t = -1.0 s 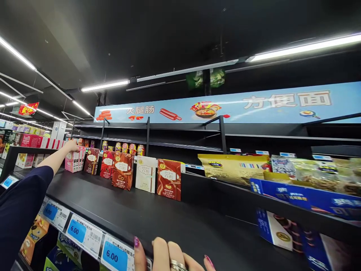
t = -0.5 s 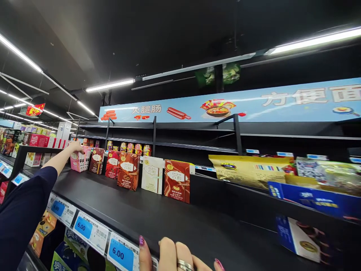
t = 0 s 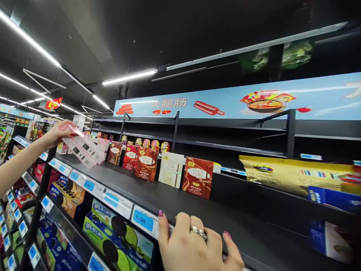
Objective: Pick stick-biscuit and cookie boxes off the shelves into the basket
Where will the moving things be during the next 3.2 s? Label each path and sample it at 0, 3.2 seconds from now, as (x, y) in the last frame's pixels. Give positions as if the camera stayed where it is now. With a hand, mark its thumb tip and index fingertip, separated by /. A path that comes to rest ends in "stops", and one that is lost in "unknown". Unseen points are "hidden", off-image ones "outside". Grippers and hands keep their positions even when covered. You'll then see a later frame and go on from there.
pink stick-biscuit box: (88, 147) outside
left hand: (76, 137)/(75, 130) outside
right hand: (167, 211)/(179, 224) outside

